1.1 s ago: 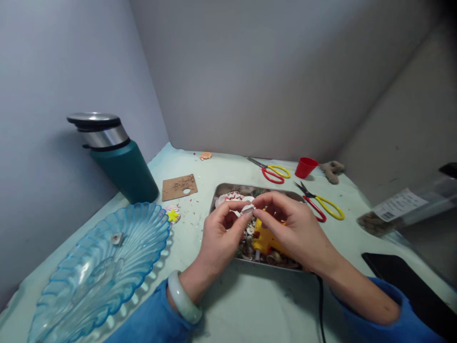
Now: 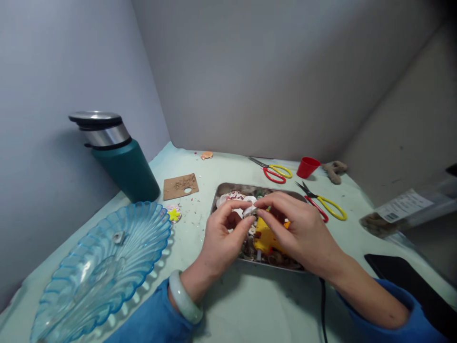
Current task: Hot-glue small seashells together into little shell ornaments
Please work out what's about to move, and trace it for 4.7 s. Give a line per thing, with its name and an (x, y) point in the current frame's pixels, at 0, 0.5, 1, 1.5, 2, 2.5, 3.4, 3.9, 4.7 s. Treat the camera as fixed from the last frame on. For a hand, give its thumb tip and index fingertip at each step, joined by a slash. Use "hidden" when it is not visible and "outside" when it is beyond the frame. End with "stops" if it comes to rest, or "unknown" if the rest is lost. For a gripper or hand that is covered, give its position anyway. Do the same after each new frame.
right hand: (263, 211)/(255, 211) (260, 214)/(254, 214) (259, 213)/(254, 214) (260, 213)/(255, 212) (262, 212)/(258, 210) (263, 210)/(257, 207) (264, 211)/(260, 216) (264, 214)/(259, 219) (263, 213)/(259, 210)

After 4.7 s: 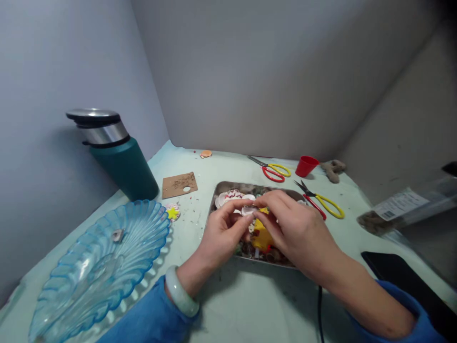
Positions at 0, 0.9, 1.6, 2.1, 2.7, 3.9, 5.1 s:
yellow hot glue gun: (264, 238) (267, 234) (302, 168) (274, 186) (270, 191) (273, 190) (291, 198)
small white seashell ornament: (248, 212) (233, 205) (231, 202) (239, 203) (250, 206) (252, 216) (240, 202)
left hand: (254, 215)/(253, 204) (238, 204)/(237, 199) (236, 202)/(236, 193) (242, 202)/(245, 194) (252, 207)/(256, 201) (250, 213)/(249, 209) (237, 200)/(240, 200)
right hand: (261, 211)/(257, 208) (279, 246)/(285, 237) (305, 172)/(300, 188) (255, 204)/(258, 197) (254, 206)/(260, 199) (257, 206)/(262, 202) (285, 220)/(276, 218)

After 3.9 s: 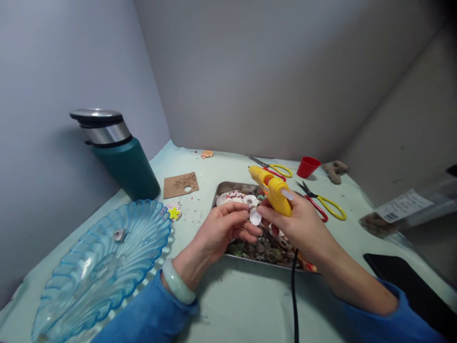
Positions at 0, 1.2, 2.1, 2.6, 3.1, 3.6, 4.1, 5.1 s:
yellow hot glue gun: (276, 191) (294, 199) stops
small white seashell ornament: (254, 216) (242, 202) stops
left hand: (252, 214)/(251, 210) (239, 201)/(242, 201) stops
right hand: (259, 207)/(264, 202) (287, 221)/(278, 219) (284, 225)/(278, 224) (285, 225)/(281, 224) (284, 225)/(281, 224) (283, 218)/(281, 221) (284, 226)/(280, 225) (285, 225)/(280, 223)

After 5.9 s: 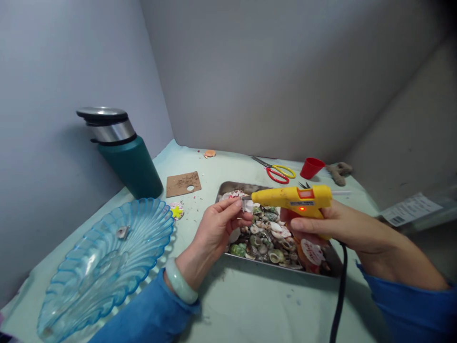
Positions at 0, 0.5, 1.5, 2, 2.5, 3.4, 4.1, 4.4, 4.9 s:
yellow hot glue gun: (300, 200) (300, 201) (300, 201) (300, 200) (294, 201) (268, 239) stops
small white seashell ornament: (247, 205) (247, 205) (246, 203) (246, 204) (240, 199) (251, 205) (255, 210) stops
left hand: (244, 202)/(247, 200) (244, 201)/(247, 200) (243, 201)/(247, 199) (243, 202)/(247, 200) (238, 198)/(240, 198) (248, 205)/(254, 202) (252, 208)/(257, 208) (256, 211)/(255, 209) (257, 211)/(250, 212)
right hand: (291, 225)/(284, 223) (290, 226)/(283, 223) (291, 226)/(283, 223) (290, 225)/(282, 222) (287, 218)/(287, 215) (262, 212)/(257, 216) (260, 215)/(265, 225) (267, 217)/(276, 228) (265, 217)/(271, 230)

